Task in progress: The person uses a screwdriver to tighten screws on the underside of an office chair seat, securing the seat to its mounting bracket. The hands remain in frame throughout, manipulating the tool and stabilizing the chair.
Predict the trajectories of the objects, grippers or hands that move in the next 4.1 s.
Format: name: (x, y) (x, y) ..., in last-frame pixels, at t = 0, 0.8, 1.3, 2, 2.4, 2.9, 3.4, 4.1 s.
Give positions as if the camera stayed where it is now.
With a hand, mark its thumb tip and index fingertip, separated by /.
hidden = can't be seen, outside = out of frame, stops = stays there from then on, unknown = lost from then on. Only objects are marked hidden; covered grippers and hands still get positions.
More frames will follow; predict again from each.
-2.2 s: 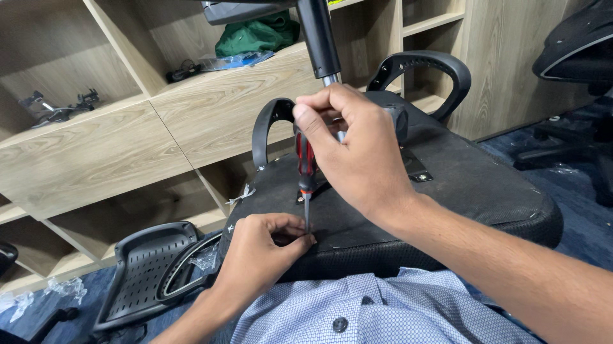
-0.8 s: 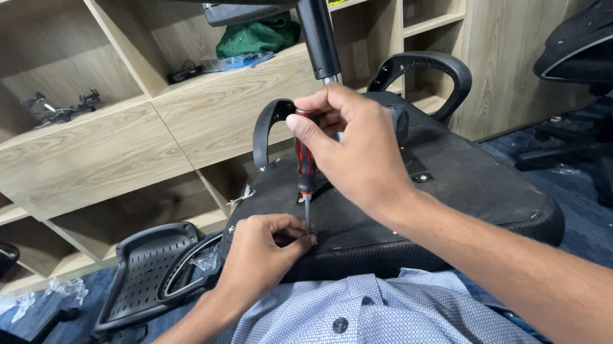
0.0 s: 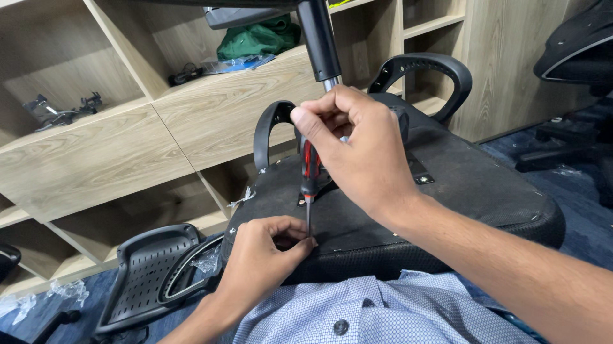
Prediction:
right hand: (295, 114)/(300, 119) (292, 119)/(294, 117) (288, 130)/(290, 119) (295, 118)/(294, 124) (300, 120)/(308, 114) (299, 119)/(298, 110) (304, 114)/(303, 110) (304, 118)/(302, 113)

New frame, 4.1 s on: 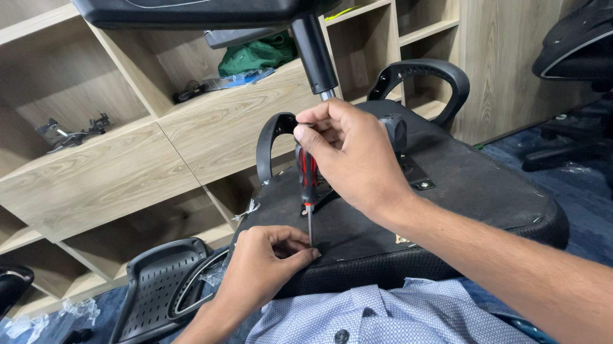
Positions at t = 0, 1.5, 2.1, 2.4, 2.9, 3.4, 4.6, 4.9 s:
right hand: (298, 132)/(298, 126) (288, 134)/(288, 127) (293, 132)/(292, 125) (291, 134)/(294, 139) (289, 143)/(297, 129) (286, 144)/(289, 132) (289, 148)/(301, 130) (298, 141)/(313, 129)

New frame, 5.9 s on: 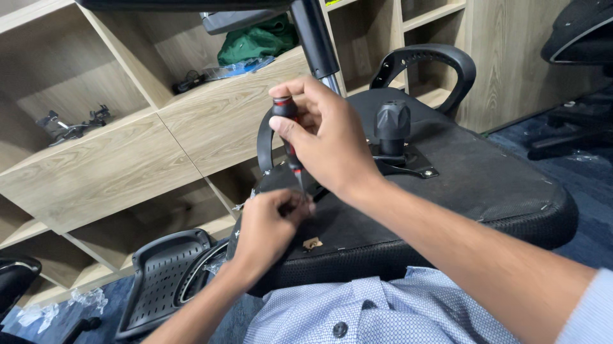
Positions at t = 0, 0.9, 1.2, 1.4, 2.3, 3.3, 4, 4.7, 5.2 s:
red and black screwdriver: (292, 151) (300, 149) (298, 155) (297, 156) (305, 149) (303, 148) (304, 147) (303, 147) (294, 153)
left hand: (310, 207)/(308, 204) (310, 192)/(306, 192) (310, 196)/(305, 193) stops
right hand: (272, 123)/(273, 98) (289, 122)/(289, 101) (281, 126)/(282, 106) (276, 126)/(286, 113) (293, 114)/(301, 104) (296, 121)/(291, 109) (294, 116)/(293, 103) (294, 112)/(296, 105) (288, 118)/(285, 108)

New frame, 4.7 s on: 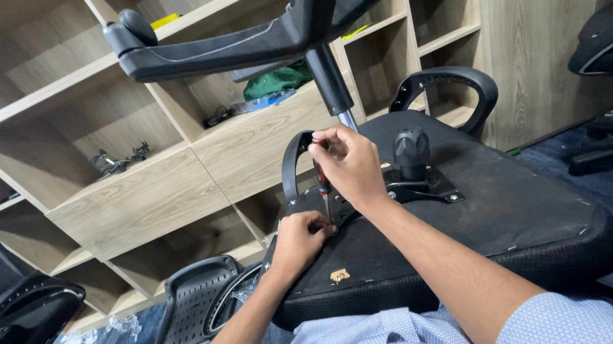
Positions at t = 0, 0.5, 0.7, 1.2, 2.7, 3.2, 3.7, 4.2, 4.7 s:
red and black screwdriver: (323, 181) (315, 186) (320, 184) (320, 186) (311, 184) (316, 183) (314, 186) stops
right hand: (314, 149)/(315, 142) (308, 155)/(305, 146) (304, 153)/(312, 143) (301, 153)/(311, 144) (302, 154)/(298, 147) (305, 152)/(301, 144) (301, 154)/(298, 145) (301, 149)/(306, 144) (291, 158)/(295, 148)

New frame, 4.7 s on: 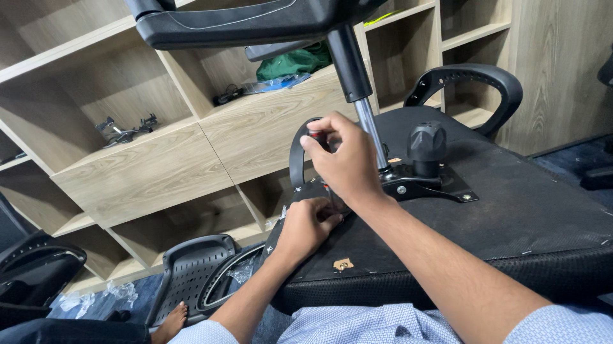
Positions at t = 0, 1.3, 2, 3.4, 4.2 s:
right hand: (305, 142)/(310, 132) (313, 133)/(324, 128) (309, 132)/(315, 126) (307, 135)/(306, 128) (298, 144)/(309, 134)

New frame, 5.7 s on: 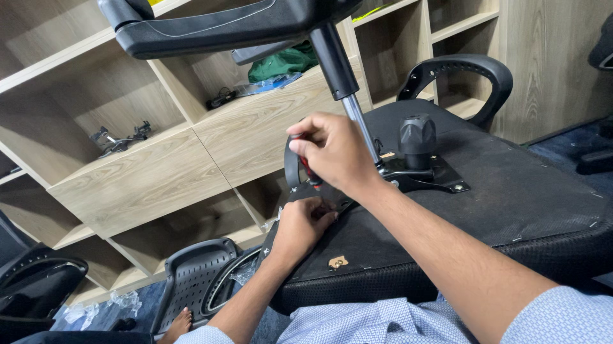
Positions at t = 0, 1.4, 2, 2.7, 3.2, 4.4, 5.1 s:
red and black screwdriver: (311, 172) (322, 166) (319, 170) stops
right hand: (290, 143)/(287, 133) (311, 134)/(314, 122) (303, 138)/(303, 126) (302, 137)/(300, 127) (310, 133)/(310, 125) (303, 137)/(306, 130) (301, 138)/(299, 129)

